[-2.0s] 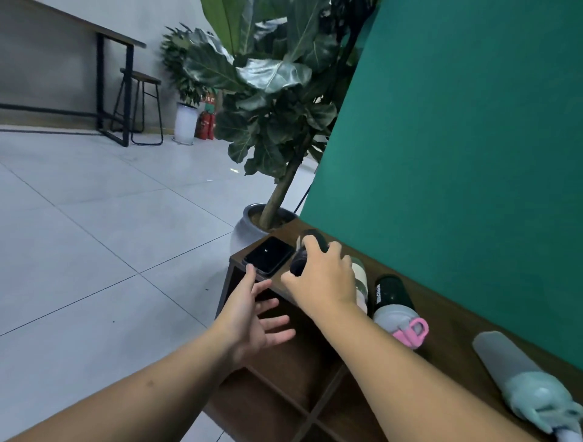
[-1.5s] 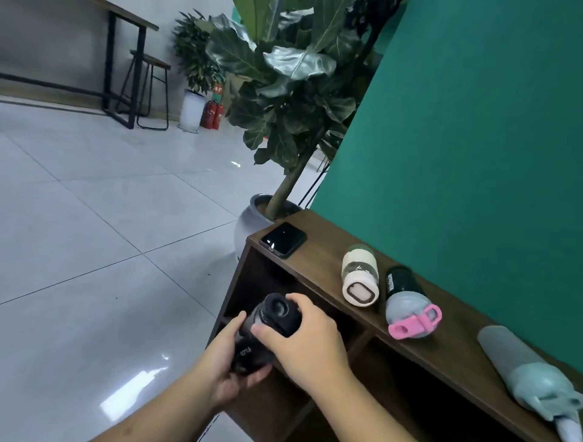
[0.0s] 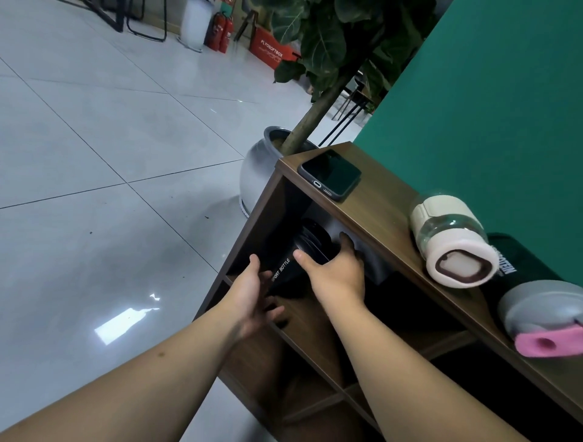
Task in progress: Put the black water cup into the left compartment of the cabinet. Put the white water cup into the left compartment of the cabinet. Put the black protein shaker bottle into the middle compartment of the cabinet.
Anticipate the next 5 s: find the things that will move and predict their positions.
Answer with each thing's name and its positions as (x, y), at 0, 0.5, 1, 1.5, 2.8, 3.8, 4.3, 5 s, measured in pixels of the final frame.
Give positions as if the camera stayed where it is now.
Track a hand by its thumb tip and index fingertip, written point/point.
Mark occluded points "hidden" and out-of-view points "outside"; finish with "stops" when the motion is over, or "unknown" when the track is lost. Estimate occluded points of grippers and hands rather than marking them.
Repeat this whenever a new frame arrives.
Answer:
glass bottle with white sleeve and lid: (450, 238) (438, 230) (449, 219) (340, 340) (347, 300) (352, 304) stops
black protein shaker with grey and pink lid: (531, 293) (531, 293) (531, 293) (531, 293) (531, 293) (540, 285) outside (471, 412)
left hand: (256, 253)/(278, 272) (375, 242)/(385, 275) (398, 209)/(397, 225) (339, 339)/(348, 352) (318, 292)/(331, 315) (485, 330)/(491, 356) outside (439, 421)/(438, 416)
right hand: (296, 252)/(335, 237) (465, 238)/(508, 216) (494, 231)/(525, 206) (366, 353)/(404, 309) (341, 301)/(373, 289) (527, 318)/(572, 279) outside (474, 417)/(507, 396)

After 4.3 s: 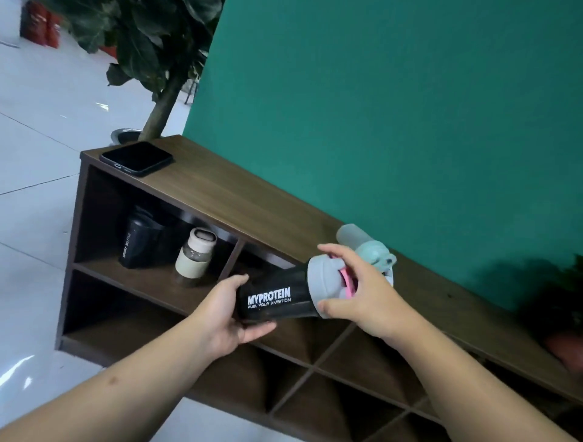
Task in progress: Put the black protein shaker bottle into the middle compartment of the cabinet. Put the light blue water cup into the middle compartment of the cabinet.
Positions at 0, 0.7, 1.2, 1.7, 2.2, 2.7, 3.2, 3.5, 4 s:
black protein shaker with grey and pink lid: (293, 292) (273, 293) (263, 280) stops
translucent shaker with light blue lid: (365, 250) (365, 250) (365, 250) (365, 250) (360, 243) (351, 236) (320, 330) (293, 344) (296, 300)
left hand: (250, 276)/(260, 287) (253, 305)/(257, 304) (227, 288)/(244, 293) (272, 298)/(285, 309) (321, 279)/(328, 285) (294, 281)/(299, 287) (297, 306)/(301, 321) (274, 317)/(277, 347) (266, 319)/(273, 323)
right hand: (316, 310)/(317, 251) (264, 291)/(287, 275) (258, 281)/(268, 273) (310, 297)/(309, 297) (346, 251)/(390, 240) (343, 257)/(373, 234) (317, 348)/(353, 291) (286, 372)/(306, 313) (294, 282)/(318, 293)

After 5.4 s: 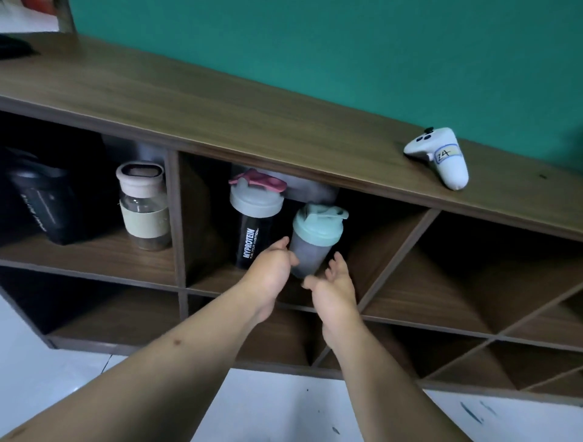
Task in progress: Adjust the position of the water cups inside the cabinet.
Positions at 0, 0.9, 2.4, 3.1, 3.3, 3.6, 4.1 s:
left hand: (297, 267)/(291, 240) (289, 277)/(291, 251) (200, 230)/(226, 247) (85, 200)/(118, 205) (98, 197)/(139, 205) (89, 195)/(116, 197) outside/(26, 188)
right hand: (305, 287)/(335, 254) (305, 283)/(323, 259) (229, 288)/(219, 287) (103, 240)/(165, 198) (106, 231)/(159, 197) (103, 238)/(169, 213) (41, 230)/(80, 201)

